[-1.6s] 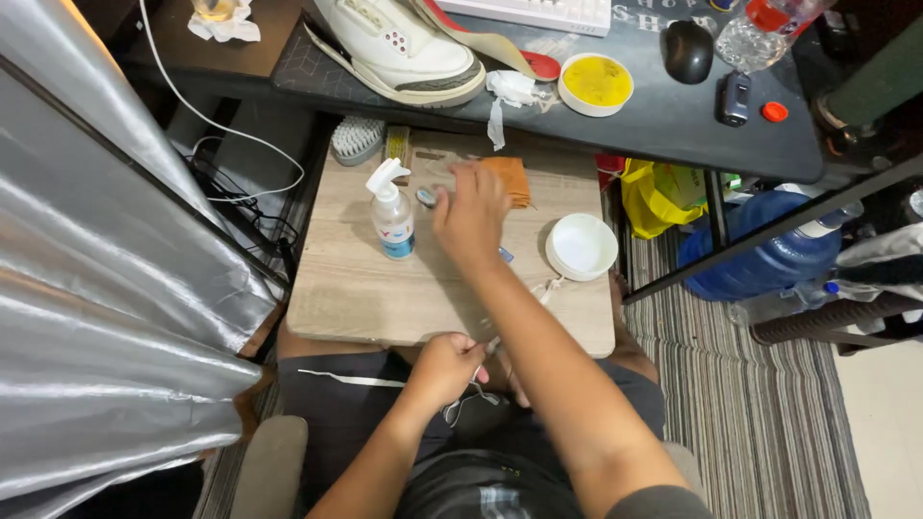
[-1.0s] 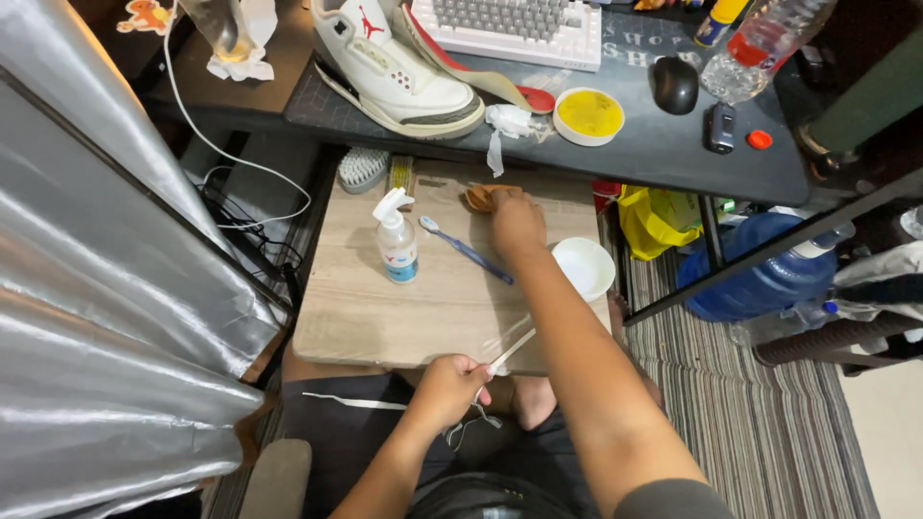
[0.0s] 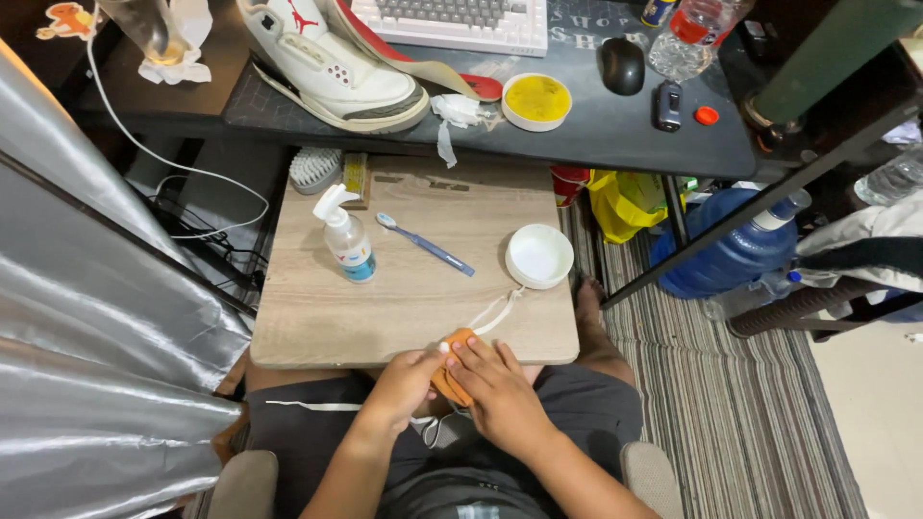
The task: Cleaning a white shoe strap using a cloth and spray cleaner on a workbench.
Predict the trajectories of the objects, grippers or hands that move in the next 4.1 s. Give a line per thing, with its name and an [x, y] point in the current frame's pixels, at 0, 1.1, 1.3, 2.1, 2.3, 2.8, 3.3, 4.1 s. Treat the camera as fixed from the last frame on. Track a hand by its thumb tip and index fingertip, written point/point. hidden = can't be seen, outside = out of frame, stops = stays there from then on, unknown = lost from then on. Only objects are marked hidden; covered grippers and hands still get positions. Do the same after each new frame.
orange cleaning cloth: [451, 369] [463, 361] [483, 347] [457, 350] [461, 349] [512, 358] [484, 299] [494, 337]
white shoelace: [430, 404] [436, 387] [439, 377] [438, 389] [438, 388] [450, 367] [478, 359] [460, 368]
left hand: [444, 347]/[454, 365] [446, 344]/[463, 369] [438, 344]/[459, 368] [447, 369]/[457, 382] [442, 367]/[453, 376] [458, 357]/[468, 361] [488, 348]/[500, 339] [470, 344]/[488, 345]
right hand: [472, 396]/[446, 362] [495, 383]/[466, 350] [505, 370]/[488, 337] [470, 372]/[454, 355] [479, 374]/[460, 354] [518, 388]/[511, 362] [485, 323]/[482, 291] [464, 394]/[462, 356]

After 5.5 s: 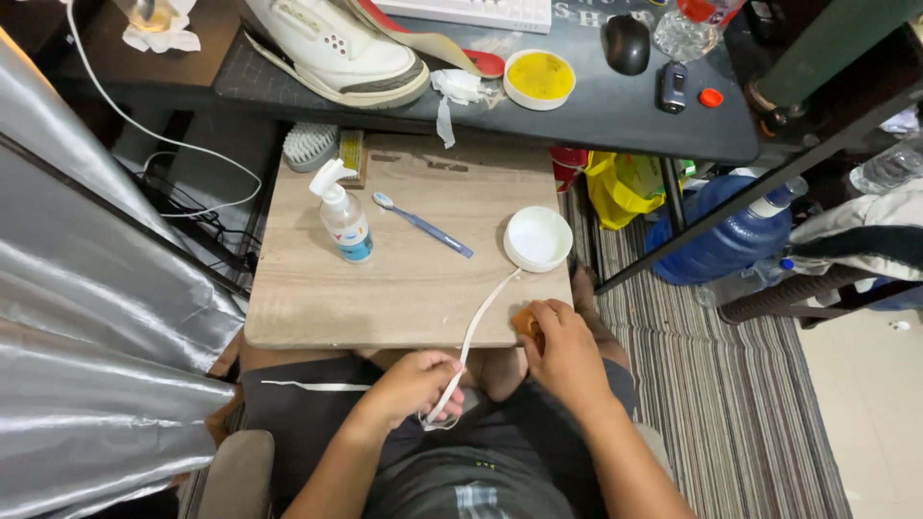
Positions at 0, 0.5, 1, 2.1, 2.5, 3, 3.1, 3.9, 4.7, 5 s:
orange cleaning cloth: [525, 323] [465, 335] [468, 320] [464, 341] [430, 357] [485, 341] [486, 335] [445, 344] [447, 334] [447, 331]
white shoelace: [460, 368] [453, 345] [456, 341] [440, 333] [428, 325] [439, 334] [442, 335] [430, 340] [426, 322] [428, 327]
left hand: [457, 364]/[459, 366] [458, 345]/[459, 355] [451, 350]/[454, 363] [433, 338]/[439, 320] [420, 325]/[419, 308] [432, 342]/[436, 326] [432, 343]/[438, 326] [429, 347]/[427, 329] [425, 326]/[422, 319] [422, 331]/[420, 325]
right hand: [525, 336]/[528, 305] [468, 343]/[458, 319] [471, 329]/[471, 313] [465, 356]/[471, 330] [433, 365]/[425, 327] [494, 358]/[490, 328] [487, 344]/[488, 317] [455, 344]/[446, 339] [458, 338]/[445, 319] [450, 336]/[451, 319]

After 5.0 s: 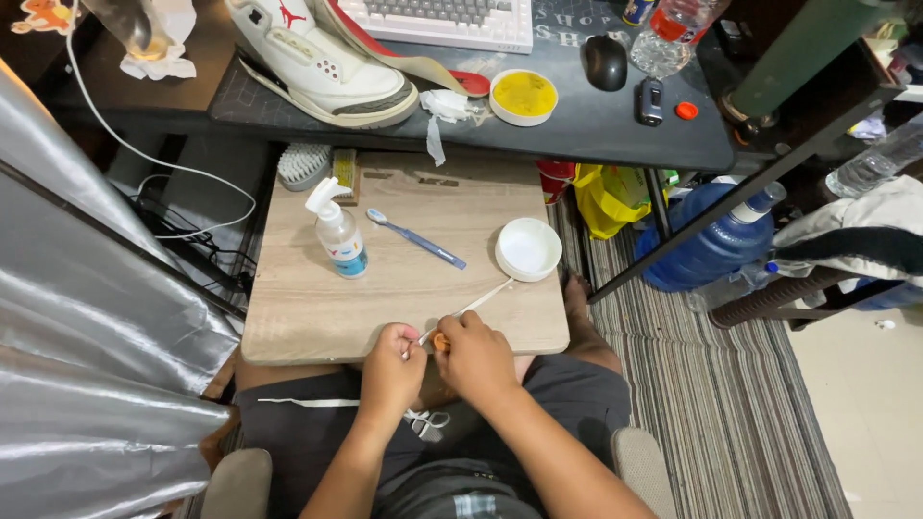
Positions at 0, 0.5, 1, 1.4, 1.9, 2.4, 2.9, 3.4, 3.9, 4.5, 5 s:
orange cleaning cloth: [440, 343] [482, 325] [432, 343] [468, 314] [436, 349] [472, 317] [514, 326] [503, 317] [452, 332] [468, 321] [454, 322]
white shoelace: [421, 340] [425, 342] [418, 342] [424, 345] [422, 345] [421, 344] [429, 344] [436, 347] [438, 353] [441, 343] [441, 344]
left hand: [415, 344]/[413, 338] [417, 343]/[418, 333] [420, 350]/[417, 338] [416, 350]/[414, 339] [419, 349]/[417, 340] [412, 351]/[412, 341] [422, 350]/[418, 341] [434, 354]/[424, 358] [441, 361]/[435, 371] [438, 347]/[431, 362] [435, 349]/[431, 364]
right hand: [443, 349]/[444, 331] [486, 317]/[481, 307] [431, 351]/[428, 333] [470, 319]/[468, 307] [440, 355]/[437, 338] [470, 321]/[471, 309] [513, 310]/[512, 302] [488, 329]/[514, 308] [454, 352]/[448, 340] [469, 335]/[467, 321] [456, 337]/[456, 328]

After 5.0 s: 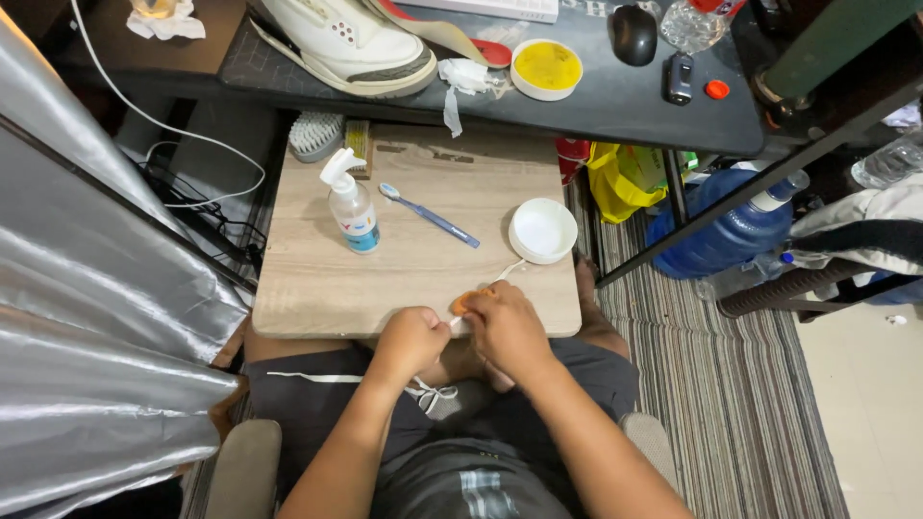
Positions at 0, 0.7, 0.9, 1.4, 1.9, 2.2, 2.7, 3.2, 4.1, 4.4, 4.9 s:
orange cleaning cloth: [466, 301] [454, 314] [465, 301] [489, 293] [451, 320] [455, 316] [475, 298] [468, 307] [500, 282] [458, 312] [488, 288]
right hand: [467, 316]/[467, 307] [459, 324]/[458, 315] [470, 309]/[471, 300] [475, 316]/[503, 281] [454, 337]/[449, 320] [461, 347]/[457, 320] [476, 319]/[476, 306] [467, 326]/[462, 315] [499, 297]/[504, 282] [461, 335]/[458, 320] [491, 303]/[492, 289]

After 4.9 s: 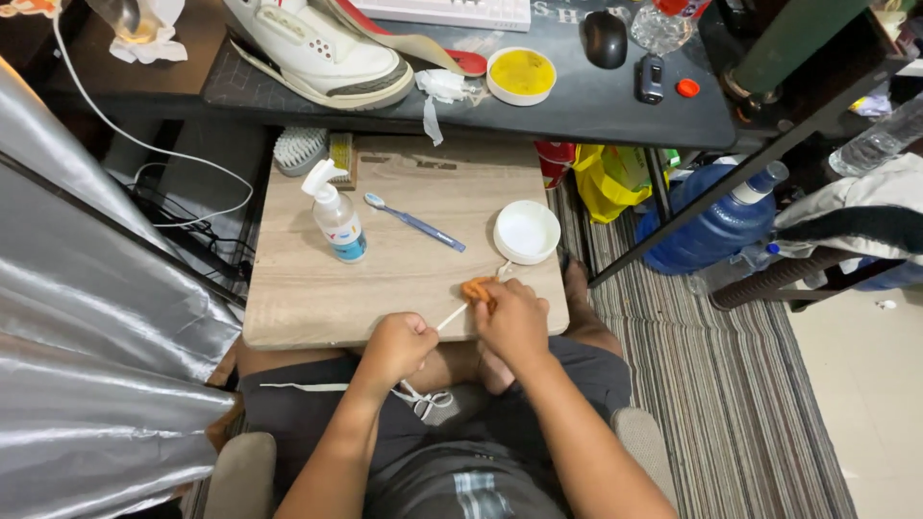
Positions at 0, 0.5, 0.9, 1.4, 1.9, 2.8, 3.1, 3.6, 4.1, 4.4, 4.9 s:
orange cleaning cloth: [476, 291] [491, 274] [496, 270] [448, 311] [497, 271] [488, 282] [452, 312] [470, 295] [490, 288] [506, 304] [508, 310]
white shoelace: [440, 327] [440, 329] [441, 327] [434, 328] [440, 328] [440, 327] [433, 334] [438, 327] [429, 325] [429, 310] [438, 326]
left hand: [436, 334]/[427, 349] [435, 337]/[428, 349] [435, 336]/[429, 350] [435, 335]/[428, 351] [430, 333]/[427, 347] [432, 336]/[427, 350] [434, 333]/[426, 350] [433, 335]/[426, 350] [420, 334]/[426, 349] [427, 310]/[439, 320] [441, 322]/[455, 329]
right hand: [479, 306]/[480, 292] [495, 289]/[498, 273] [496, 285]/[502, 269] [456, 335]/[451, 317] [504, 287]/[503, 274] [492, 300]/[493, 286] [462, 335]/[454, 317] [476, 317]/[472, 301] [495, 309]/[493, 287] [508, 334]/[508, 302] [422, 361]/[422, 372]

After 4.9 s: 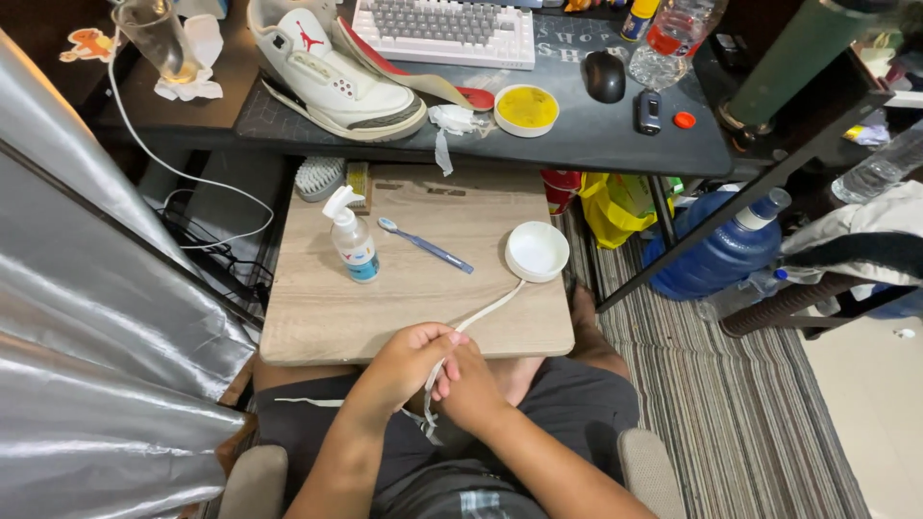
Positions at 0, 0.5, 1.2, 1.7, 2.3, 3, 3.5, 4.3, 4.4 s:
orange cleaning cloth: [518, 328] [520, 334] [455, 327] [449, 334] [449, 333] [454, 323] [480, 305] [471, 329] [468, 338]
white shoelace: [450, 342] [455, 344] [448, 354] [439, 358] [441, 354] [449, 349] [451, 344] [448, 349] [446, 351]
left hand: [453, 337]/[466, 344] [454, 349]/[454, 364] [452, 362]/[454, 373] [448, 360]/[448, 386] [442, 353]/[449, 371] stops
right hand: [434, 377]/[433, 388] [528, 353]/[529, 341] [463, 345]/[461, 318] [459, 350]/[458, 317] [460, 351]/[451, 320] [463, 341]/[466, 321] [486, 325]/[490, 303] [475, 347]/[489, 341] [470, 349]/[481, 349]

